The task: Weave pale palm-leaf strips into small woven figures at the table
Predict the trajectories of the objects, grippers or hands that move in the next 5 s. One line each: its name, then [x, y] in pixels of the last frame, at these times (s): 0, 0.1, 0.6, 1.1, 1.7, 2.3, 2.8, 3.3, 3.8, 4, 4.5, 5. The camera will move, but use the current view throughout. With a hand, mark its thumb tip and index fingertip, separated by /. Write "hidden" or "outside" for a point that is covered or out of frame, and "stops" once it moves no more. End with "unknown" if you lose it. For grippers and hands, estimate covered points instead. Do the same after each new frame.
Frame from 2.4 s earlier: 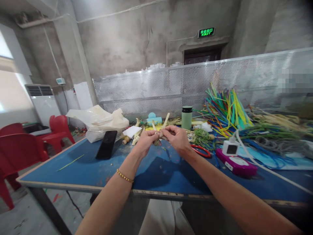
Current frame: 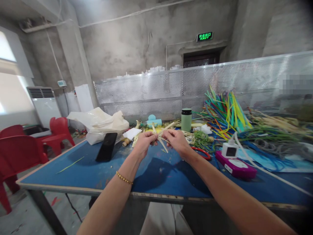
right hand: [163, 132]/[163, 139] [162, 134]/[163, 140] [163, 139]/[161, 142] [162, 139]/[160, 138] [160, 144]/[157, 143] [161, 139]/[160, 140] [157, 141]/[161, 142] [158, 141]/[162, 141] [160, 138]/[163, 138] [161, 137]/[163, 137] stops

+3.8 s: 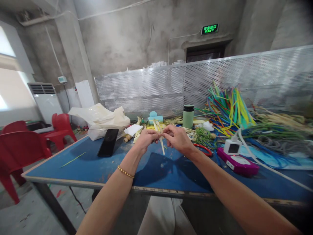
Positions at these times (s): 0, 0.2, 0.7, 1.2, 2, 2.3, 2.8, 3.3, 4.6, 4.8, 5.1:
left hand: [163, 135]/[160, 139] [163, 136]/[161, 140] [165, 136]/[162, 141] [164, 135]/[163, 140] [165, 137]/[157, 141] [164, 138]/[159, 141] [165, 138]/[161, 141] [165, 139]/[162, 142] [167, 140]/[164, 139] stops
right hand: [162, 134]/[164, 135] [163, 133]/[165, 134] [164, 132]/[165, 134] [164, 131]/[166, 133] [167, 137]/[168, 139] [167, 137]/[169, 138] [170, 134]/[169, 134] [168, 135]/[168, 138] [167, 138]/[168, 139] [166, 137]/[167, 139] [168, 134]/[169, 138]

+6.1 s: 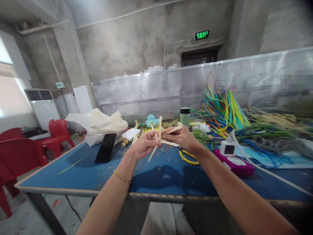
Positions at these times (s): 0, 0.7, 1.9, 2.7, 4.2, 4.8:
left hand: [161, 142]/[161, 137] [163, 141]/[161, 136] [161, 139]/[160, 134] [159, 140]/[158, 137] [163, 144]/[159, 144] [163, 144]/[159, 143]
right hand: [163, 137]/[160, 135] [162, 135]/[162, 138] [162, 135]/[163, 137] [164, 139]/[167, 141] [164, 139]/[164, 141] [162, 138]/[160, 140]

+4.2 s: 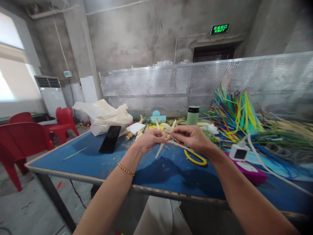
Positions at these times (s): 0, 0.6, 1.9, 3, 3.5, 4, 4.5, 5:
pale palm-leaf strip weaving: [169, 136] [166, 136] [167, 140] [165, 144] [166, 147] [170, 146] [169, 135] [170, 139]
left hand: [170, 141]/[166, 141] [171, 141]/[166, 140] [172, 145]/[171, 139] [173, 149]/[170, 145] [174, 153]/[170, 146] [176, 154]/[174, 147] [170, 138]/[168, 134] [173, 146]/[171, 143]
right hand: [172, 136]/[171, 139] [169, 135]/[167, 137] [168, 138]/[171, 143] [168, 141]/[166, 141] [166, 143]/[165, 145] [163, 135]/[162, 135] [173, 127]/[174, 135] [171, 136]/[175, 138]

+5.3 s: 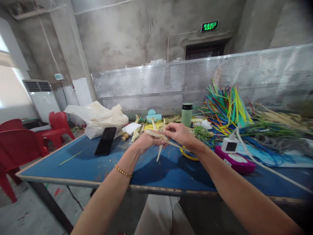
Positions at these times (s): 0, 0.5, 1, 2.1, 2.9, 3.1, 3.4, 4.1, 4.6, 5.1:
pale palm-leaf strip weaving: [163, 138] [162, 136] [157, 138] [165, 134] [164, 134] [160, 133] stops
left hand: [168, 143]/[167, 141] [167, 141]/[165, 139] [163, 144]/[163, 143] [169, 138]/[169, 137] [167, 134]/[166, 138] [164, 131]/[163, 133] [165, 131]/[163, 133] [163, 129]/[162, 133] [160, 128]/[157, 132] [155, 128]/[155, 131]
right hand: [163, 132]/[166, 134] [163, 133]/[166, 135] [159, 137]/[158, 138] [162, 128]/[167, 133] [162, 125]/[166, 130] [165, 125]/[168, 133] [161, 131]/[163, 134] stops

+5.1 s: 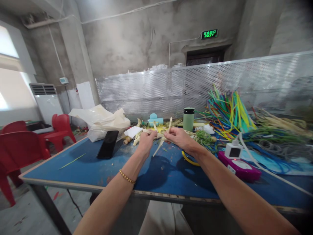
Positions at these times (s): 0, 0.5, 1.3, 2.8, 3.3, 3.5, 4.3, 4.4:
pale palm-leaf strip weaving: [163, 136] [164, 137] [161, 141] [162, 142] [169, 146] [171, 147] [167, 143] [166, 144]
left hand: [158, 132]/[157, 135] [159, 130]/[157, 137] [169, 142]/[160, 145] [162, 140]/[163, 144] unknown
right hand: [163, 135]/[165, 137] [165, 135]/[166, 137] [159, 142]/[162, 143] [167, 142]/[163, 134] unknown

